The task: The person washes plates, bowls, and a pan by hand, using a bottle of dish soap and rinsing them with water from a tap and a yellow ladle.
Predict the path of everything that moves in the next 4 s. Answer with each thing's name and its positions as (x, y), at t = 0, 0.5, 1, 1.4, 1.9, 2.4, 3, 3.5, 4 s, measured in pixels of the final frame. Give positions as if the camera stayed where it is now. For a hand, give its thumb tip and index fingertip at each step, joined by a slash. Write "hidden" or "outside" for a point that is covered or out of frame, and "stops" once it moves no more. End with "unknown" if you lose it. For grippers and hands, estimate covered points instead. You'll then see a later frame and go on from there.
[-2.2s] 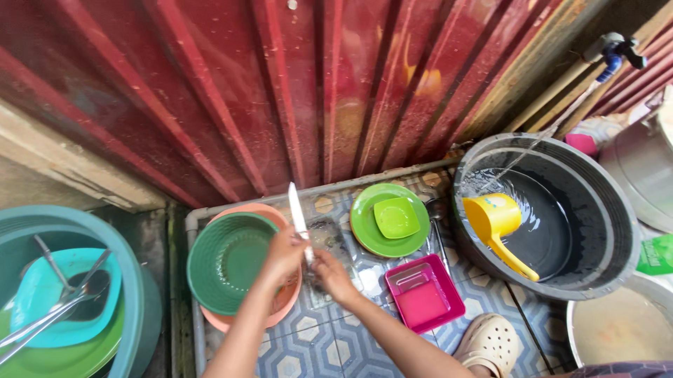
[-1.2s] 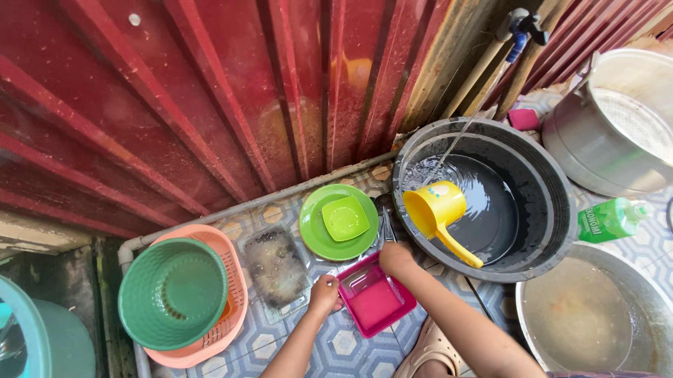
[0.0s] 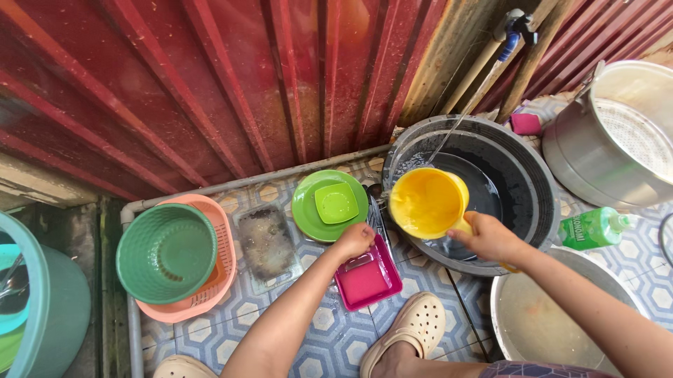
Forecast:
yellow plastic water ladle: (429, 204) (401, 208) (399, 205) (416, 198) (476, 205) stops
turquoise square bowl: (13, 286) (13, 286) (13, 286) (13, 286) (13, 286) (13, 286) (17, 284) outside (116, 213)
bunch of metal spoons: (12, 286) (12, 286) (12, 286) (12, 286) (12, 286) (12, 286) (15, 288) outside (112, 222)
left hand: (372, 236)/(371, 237) (377, 258)/(386, 240) (377, 246)/(388, 237) (377, 234)/(371, 241) (321, 224)/(306, 200) outside outside outside (50, 254)/(45, 231)
right hand: (448, 232)/(461, 234) (423, 247)/(437, 236) (424, 245)/(438, 236) (435, 237)/(451, 228) (463, 213)/(476, 222) (155, 243)/(153, 229) (15, 310)/(12, 312) outside (149, 240)/(140, 228)

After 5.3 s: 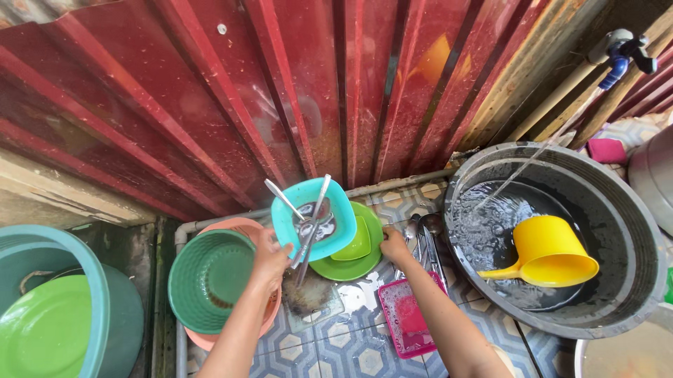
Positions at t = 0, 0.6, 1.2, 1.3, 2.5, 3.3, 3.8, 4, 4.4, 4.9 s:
yellow plastic water ladle: (551, 253) (551, 253) (551, 253) (551, 253) (551, 253) (551, 253) (551, 253) (551, 253) (515, 235) (530, 226)
turquoise square bowl: (313, 219) (351, 247) (344, 245) (342, 243) (337, 240) (351, 239) (360, 239) (381, 226) (387, 219) (382, 215)
bunch of metal spoons: (309, 225) (342, 261) (346, 257) (342, 254) (405, 236) (413, 239) (412, 256) stops
left hand: (293, 244)/(281, 231) (328, 264)/(319, 250) (331, 271)/(320, 260) (331, 270)/(319, 262) (329, 269)/(313, 258) (342, 265)/(327, 251) (354, 258)/(339, 234) (373, 233)/(367, 225) (375, 211)/(378, 209) (369, 217)/(362, 206)
right hand: (381, 240)/(378, 227) (349, 234)/(342, 231) (370, 245)/(366, 238) (357, 256)/(365, 253) (401, 256)/(408, 250) (425, 264)/(425, 266) (516, 295)/(526, 286) (529, 279)/(543, 286) (522, 254)/(502, 269) (530, 254)/(537, 255)

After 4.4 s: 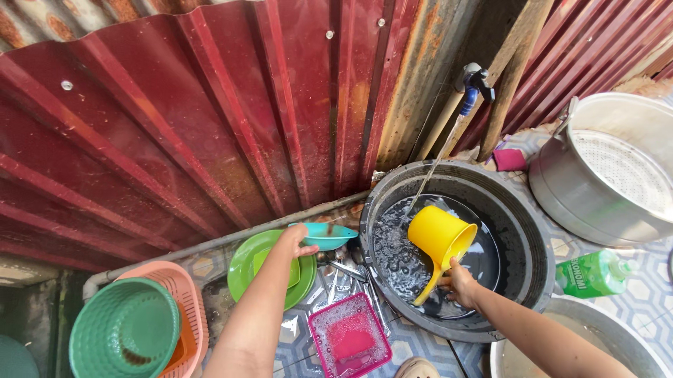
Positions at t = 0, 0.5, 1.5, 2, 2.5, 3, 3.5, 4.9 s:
yellow plastic water ladle: (441, 237) (452, 229) (347, 178) (420, 197) (421, 234) (416, 231) stops
turquoise square bowl: (326, 236) (318, 234) (328, 225) (292, 251) (275, 264) (268, 273) stops
left hand: (311, 230)/(315, 228) (303, 238)/(297, 227) (321, 219)/(304, 213) (272, 255)/(267, 243) (250, 278)/(225, 265) (8, 315)/outside outside outside
right hand: (450, 254)/(436, 271) (456, 254)/(464, 253) (368, 215)/(379, 207) (421, 226)/(423, 228) (425, 247)/(442, 235) (169, 309)/(150, 279) outside (181, 255)/(189, 258)

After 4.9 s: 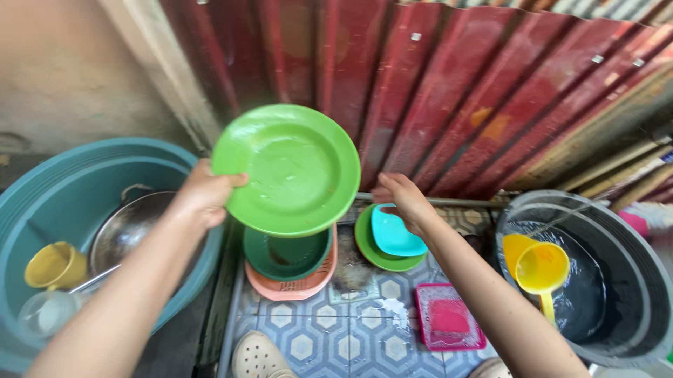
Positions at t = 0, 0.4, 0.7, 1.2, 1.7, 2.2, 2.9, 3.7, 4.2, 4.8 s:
turquoise square bowl: (399, 231) (411, 228) (406, 227) (401, 229) (415, 225) (430, 220) (432, 219) (388, 214) (384, 215) (384, 221)
round green plate: (286, 170) (368, 205) (355, 200) (359, 207) (399, 219) (391, 218) (382, 220) (393, 219) (388, 219) (385, 225)
left hand: (245, 178)/(247, 174) (344, 209)/(339, 200) (333, 203)/(321, 194) (338, 212)/(327, 204) (379, 222)/(367, 215) (369, 222)/(361, 219) (364, 232)/(355, 227) (365, 223)/(361, 219) (359, 224)/(353, 217) (353, 229)/(352, 223)
right hand: (383, 183)/(380, 188) (421, 237)/(425, 236) (426, 240)/(426, 233) (413, 240)/(417, 235) (429, 231)/(425, 232) (432, 229)/(431, 223) (445, 233)/(447, 225) (438, 216)/(445, 217) (428, 223)/(430, 221) (432, 218)/(433, 214)

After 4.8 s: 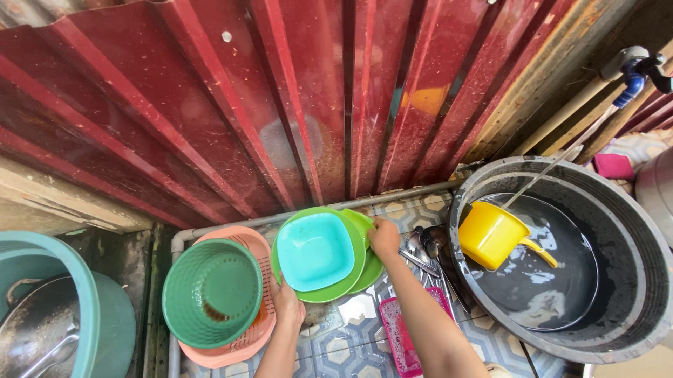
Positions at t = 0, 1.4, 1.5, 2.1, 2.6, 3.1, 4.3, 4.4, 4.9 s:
turquoise square bowl: (316, 251) (338, 256) stops
round green plate: (319, 255) (335, 266) stops
small lime-green square dish: (360, 228) (338, 255) stops
clear plastic cup: hidden outside outside outside (130, 330) (409, 216) (400, 222) stops
left hand: (282, 271)/(282, 263) (43, 315)/(19, 290) outside outside (196, 322)/(148, 251) (405, 232)/(382, 193) outside outside outside
right hand: (373, 228)/(373, 222) (349, 241)/(355, 210) (304, 250)/(307, 223) (91, 331)/(90, 312) (255, 309)/(240, 238) (394, 234)/(410, 210) (122, 301)/(100, 263) (119, 305)/(98, 268) (156, 292)/(145, 264)

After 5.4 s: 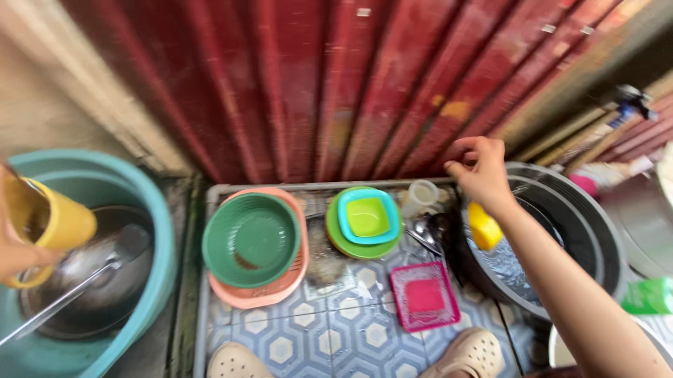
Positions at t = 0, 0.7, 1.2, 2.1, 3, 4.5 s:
yellow plastic water ladle: (485, 226) (478, 236) (477, 249) (501, 204) (401, 228) (477, 182)
yellow mug: (47, 223) (367, 296) (381, 299) (377, 277) (373, 284) (356, 282)
small metal spoon: (162, 278) (378, 292) (395, 294) (395, 268) hidden (412, 242)
left hand: (64, 244)/(28, 192) (357, 313)/(367, 279) (375, 318)/(387, 273) (391, 282)/(381, 255) (390, 280)/(387, 253) (422, 250)/(417, 253)
right hand: (450, 169)/(459, 147) (505, 220)/(507, 221) (494, 259)/(501, 263) (511, 233)/(521, 243) (425, 252)/(437, 244) (485, 211)/(491, 221)

